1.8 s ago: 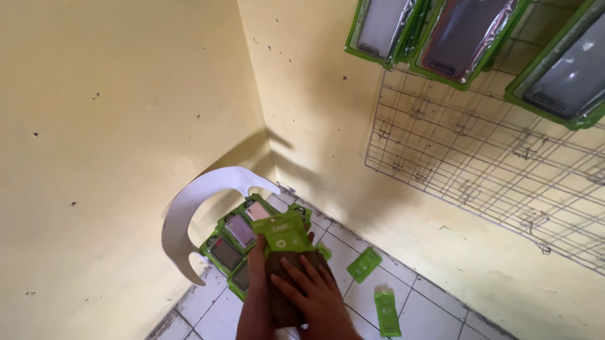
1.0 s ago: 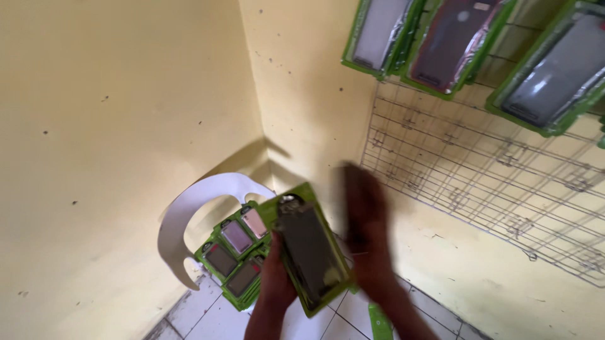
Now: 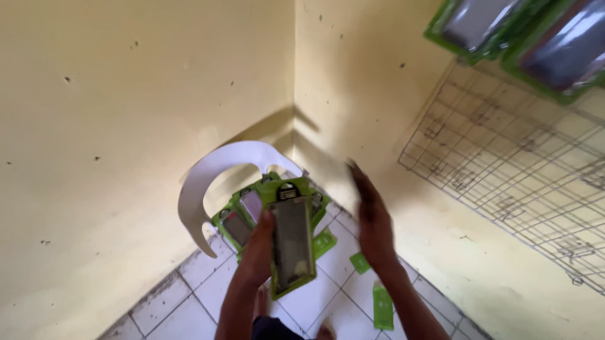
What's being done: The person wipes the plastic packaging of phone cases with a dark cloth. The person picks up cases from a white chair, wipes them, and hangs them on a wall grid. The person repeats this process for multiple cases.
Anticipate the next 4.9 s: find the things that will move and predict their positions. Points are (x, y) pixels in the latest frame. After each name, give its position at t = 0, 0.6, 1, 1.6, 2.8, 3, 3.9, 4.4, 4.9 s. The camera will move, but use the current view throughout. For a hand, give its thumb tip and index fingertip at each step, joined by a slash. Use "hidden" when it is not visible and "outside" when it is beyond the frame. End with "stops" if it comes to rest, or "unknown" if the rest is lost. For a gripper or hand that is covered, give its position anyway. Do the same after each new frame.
dark cloth: (358, 182) (312, 231) (278, 229) (272, 229) stops
gray phone case in green packaging: (290, 238) (247, 289) (259, 294) (326, 277) outside outside outside outside outside
left hand: (264, 216)/(285, 214) (216, 243)/(233, 241) (232, 234)/(247, 239) (322, 219)/(330, 231) outside outside outside outside (524, 323)/(517, 317)
right hand: (355, 209)/(354, 185) (306, 209)/(310, 214) (284, 214)/(290, 209) (370, 229)/(369, 224) outside outside outside outside outside

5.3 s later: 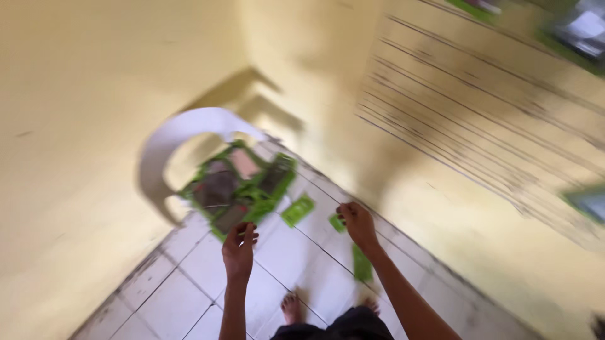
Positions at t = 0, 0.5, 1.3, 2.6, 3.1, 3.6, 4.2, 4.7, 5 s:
dark cloth: (217, 184) (217, 184) (217, 184) (180, 117) (221, 164) (241, 124) (241, 162) (225, 86) (179, 171)
black patterned phone case in green packaging: (275, 176) (275, 176) (309, 171) (192, 162) (177, 130) (239, 169) (217, 163) (205, 167) (172, 165)
left hand: (251, 227)/(251, 225) (222, 189)/(221, 187) (262, 172)/(262, 170) (154, 143)/(182, 134) (124, 116)/(156, 109) (206, 139)/(233, 135) (179, 133)/(175, 110) (157, 145)/(186, 143) (121, 142)/(154, 137)
right hand: (343, 206)/(340, 209) (285, 171)/(293, 170) (304, 171)/(312, 171) (143, 126)/(141, 90) (195, 177)/(191, 160) (201, 132)/(204, 99) (214, 151)/(219, 146) (166, 111)/(166, 80) (121, 190)/(112, 153)

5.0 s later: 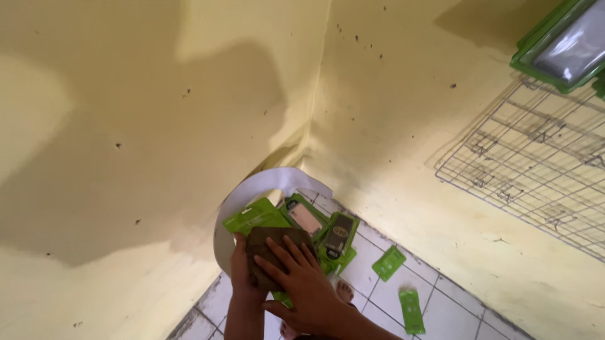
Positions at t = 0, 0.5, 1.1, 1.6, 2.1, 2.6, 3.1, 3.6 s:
dark cloth: (279, 255) (339, 266) (300, 268) (294, 262) (294, 262) hidden hidden hidden
black patterned phone case in green packaging: (267, 247) (294, 244) (277, 308) (304, 286) (439, 312) outside outside outside
left hand: (238, 233)/(265, 223) (277, 249)/(272, 238) (265, 303)/(262, 302) (295, 277)/(294, 278) (430, 300)/(428, 298) outside outside outside
right hand: (269, 298)/(258, 256) (333, 254)/(335, 248) (309, 253)/(311, 248) (341, 258)/(339, 253) (473, 320)/(488, 298) outside outside outside

